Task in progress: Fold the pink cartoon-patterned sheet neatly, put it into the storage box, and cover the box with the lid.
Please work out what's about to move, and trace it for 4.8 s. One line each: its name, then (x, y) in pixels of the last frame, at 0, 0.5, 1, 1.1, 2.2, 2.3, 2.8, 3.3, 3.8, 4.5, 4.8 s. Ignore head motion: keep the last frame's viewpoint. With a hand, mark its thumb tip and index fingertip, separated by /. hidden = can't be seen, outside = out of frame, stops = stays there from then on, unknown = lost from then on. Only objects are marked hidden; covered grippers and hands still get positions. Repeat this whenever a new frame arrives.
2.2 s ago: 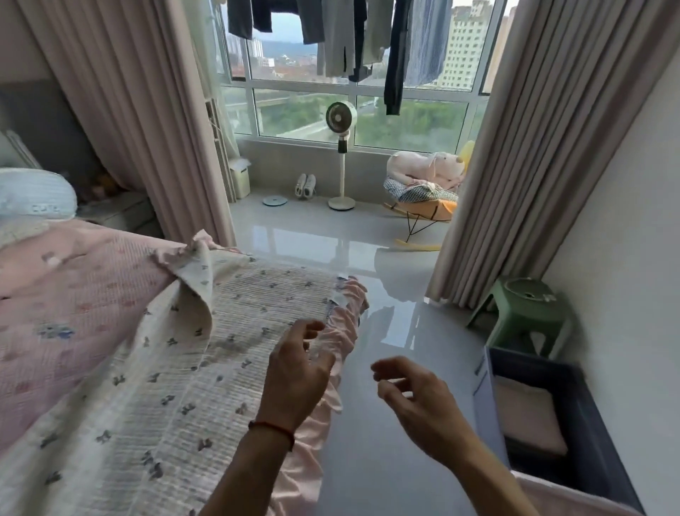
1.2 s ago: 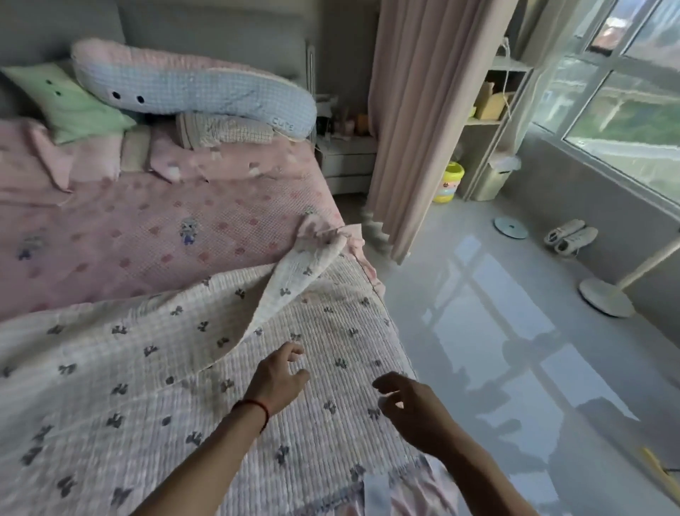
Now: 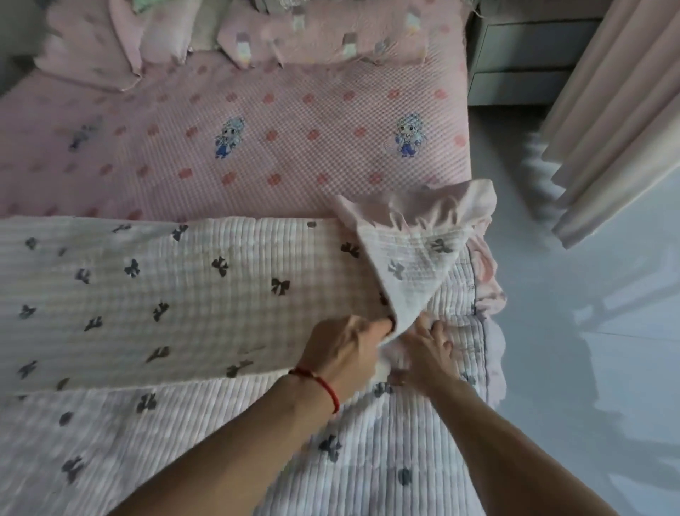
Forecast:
bow-patterned quilted sheet with pink ruffles: (202, 351) (200, 400) (232, 416) (234, 412) (239, 413) (238, 414) (201, 405) (207, 396) (190, 390) (188, 388) (160, 375)
left hand: (369, 338)/(396, 325) outside/(378, 492) outside outside outside outside outside outside outside outside outside
right hand: (388, 381)/(389, 324) (396, 431)/(433, 388) outside outside outside outside outside outside outside outside outside

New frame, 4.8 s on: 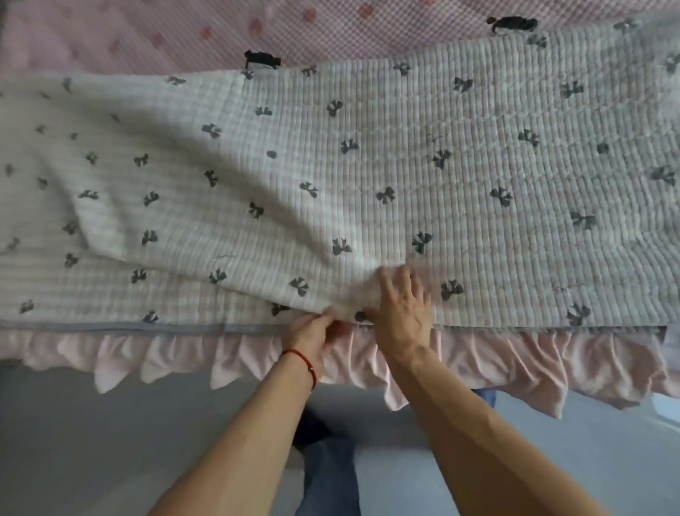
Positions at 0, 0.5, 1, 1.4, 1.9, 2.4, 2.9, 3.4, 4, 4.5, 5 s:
bow-patterned quilted sheet with pink ruffles: (340, 202) (305, 198) (289, 200) (264, 203) (232, 207) (181, 208) (171, 209) (137, 205) (80, 216) (70, 219) (42, 217)
left hand: (336, 306)/(337, 313) (272, 299)/(271, 301) (266, 294)/(271, 300) (199, 269)/(209, 278) (150, 247)/(155, 253) (132, 304)/(142, 307) (124, 305)/(137, 310) (40, 286)/(48, 280) outside outside outside
right hand: (374, 310)/(381, 265) (390, 311)/(387, 281) (402, 310)/(399, 277) (380, 317)/(394, 271) (224, 284)/(217, 301) (221, 313)/(222, 320) (194, 307)/(206, 320) (115, 292)/(130, 304) (75, 303)/(76, 310) (75, 318)/(82, 323) outside/(16, 310)

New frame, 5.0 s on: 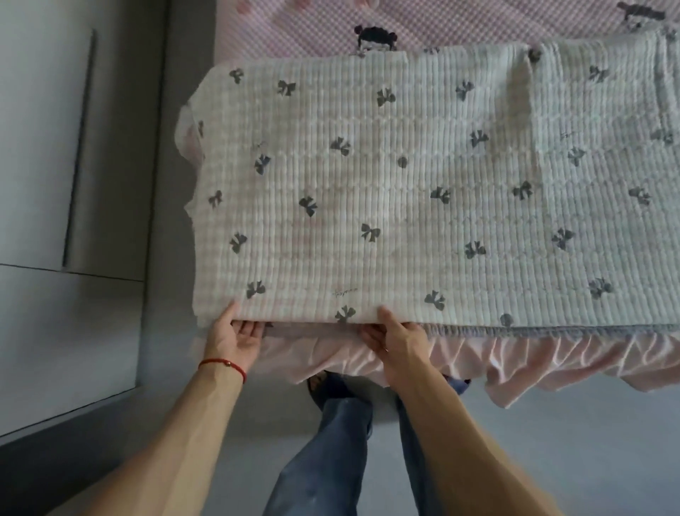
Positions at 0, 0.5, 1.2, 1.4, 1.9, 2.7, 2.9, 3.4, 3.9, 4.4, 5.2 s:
bow-patterned quilted sheet with pink ruffles: (467, 191) (432, 200) (433, 198) (432, 193) (426, 181) (404, 186) (417, 177) (371, 181) (363, 169) (344, 134) outside
left hand: (243, 295)/(248, 294) (190, 307)/(210, 309) (284, 187)/(273, 157) (289, 192)/(255, 131) (293, 188)/(247, 114) (293, 191)/(256, 137) (262, 186)/(256, 136) (243, 101)/(245, 83) (175, 94)/(201, 99) (149, 47)/(165, 51) outside
right hand: (375, 307)/(378, 315) (373, 319)/(371, 326) (317, 228)/(359, 181) (316, 229)/(363, 183) (324, 266)/(365, 205) (305, 260)/(331, 204) (224, 297)/(265, 276) (227, 301)/(229, 316) (164, 283)/(192, 307) (95, 276)/(117, 287) (171, 242)/(241, 309)

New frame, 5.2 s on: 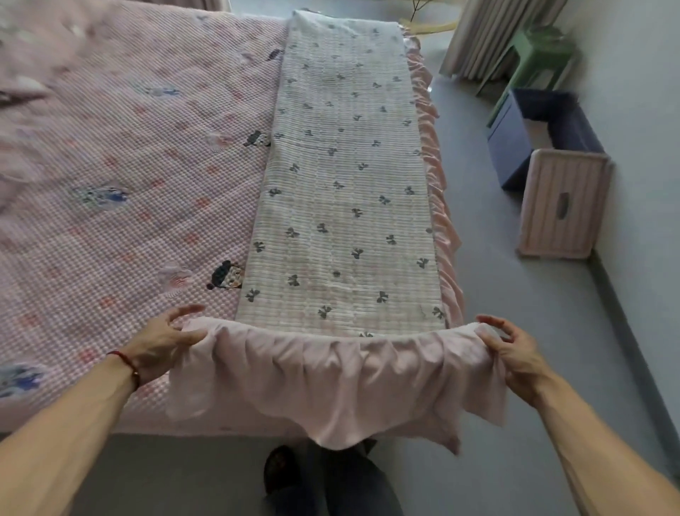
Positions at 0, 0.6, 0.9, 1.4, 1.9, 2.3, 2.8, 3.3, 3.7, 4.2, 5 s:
bow-patterned quilted sheet with pink ruffles: (345, 202) (352, 214) (350, 223) (347, 231) (347, 224) (349, 220) (350, 168) (348, 161) (351, 170) (349, 176) (366, 175)
left hand: (207, 338)/(207, 312) (249, 263)/(249, 261) (328, 278)/(331, 259) (289, 284)/(282, 264) (316, 362)/(318, 316) (243, 349)/(281, 321) (246, 268)/(243, 266) (260, 179)/(249, 166) (291, 202)/(285, 188) (289, 205)/(284, 191) (359, 202)/(347, 191)
right hand: (470, 329)/(476, 324) (433, 267)/(448, 264) (358, 276)/(359, 254) (407, 286)/(417, 270) (365, 345)/(369, 306) (428, 354)/(400, 322) (452, 288)/(451, 272) (432, 195)/(440, 186) (404, 218)/(412, 205) (401, 227)/(411, 211) (404, 216)/(402, 193)

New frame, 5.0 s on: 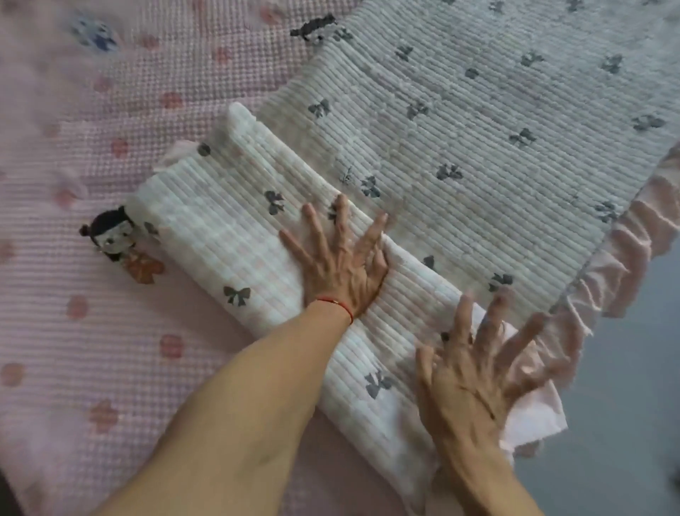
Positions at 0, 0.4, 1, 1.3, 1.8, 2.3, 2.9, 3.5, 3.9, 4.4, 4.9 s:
bow-patterned quilted sheet with pink ruffles: (425, 202) (420, 192) (421, 194) (425, 196) (486, 146) (610, 33) (564, 30) (456, 53) (462, 64) (538, 59) (613, 5)
left hand: (379, 244)/(375, 207) (383, 252)/(378, 210) (387, 247)/(373, 207) (299, 286)/(253, 269) (299, 220)/(260, 243) (498, 13)/(434, 40) (413, 90)/(398, 61) (380, 73)/(351, 40) (379, 73)/(351, 42) (498, 175)/(459, 152) (513, 95)/(492, 113)
right hand: (429, 343)/(473, 289) (401, 292)/(397, 246) (399, 295)/(397, 245) (397, 294)/(400, 243) (428, 276)/(405, 257) (617, 48)/(561, 111) (545, 108)/(527, 53) (407, 112)/(388, 82) (404, 117)/(386, 82) (529, 152)/(490, 119) (612, 126)/(555, 116)

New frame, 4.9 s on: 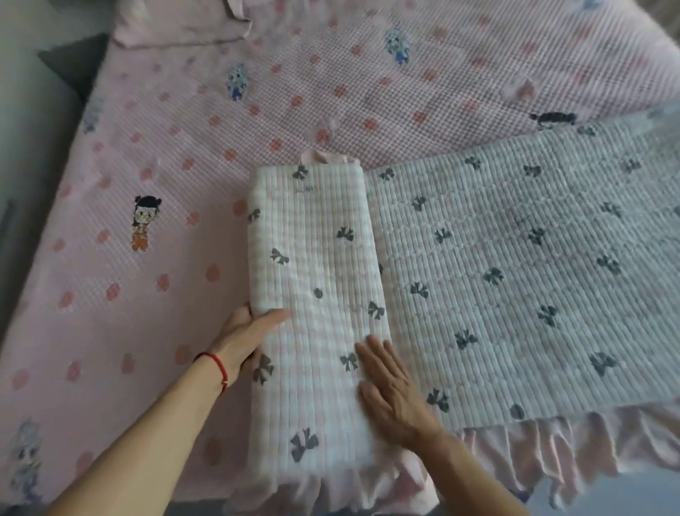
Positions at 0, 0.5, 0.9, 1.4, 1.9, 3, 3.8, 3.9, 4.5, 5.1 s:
bow-patterned quilted sheet with pink ruffles: (436, 303) (602, 290) (608, 289) (578, 281) (528, 237) (533, 265) (598, 270) (614, 264) outside outside
left hand: (290, 311)/(287, 310) (517, 249)/(475, 239) (523, 332)/(522, 296) (475, 233)/(474, 207) (459, 195)/(450, 165) (461, 194)/(451, 165) (489, 253)/(409, 270) (517, 234)/(447, 249) outside outside
right hand: (361, 377)/(359, 341) (568, 342)/(536, 342) (622, 379)/(615, 394) (533, 296)/(567, 260) (473, 197)/(496, 168) (484, 253)/(489, 215) (557, 309)/(546, 275) (584, 305)/(563, 285) outside outside

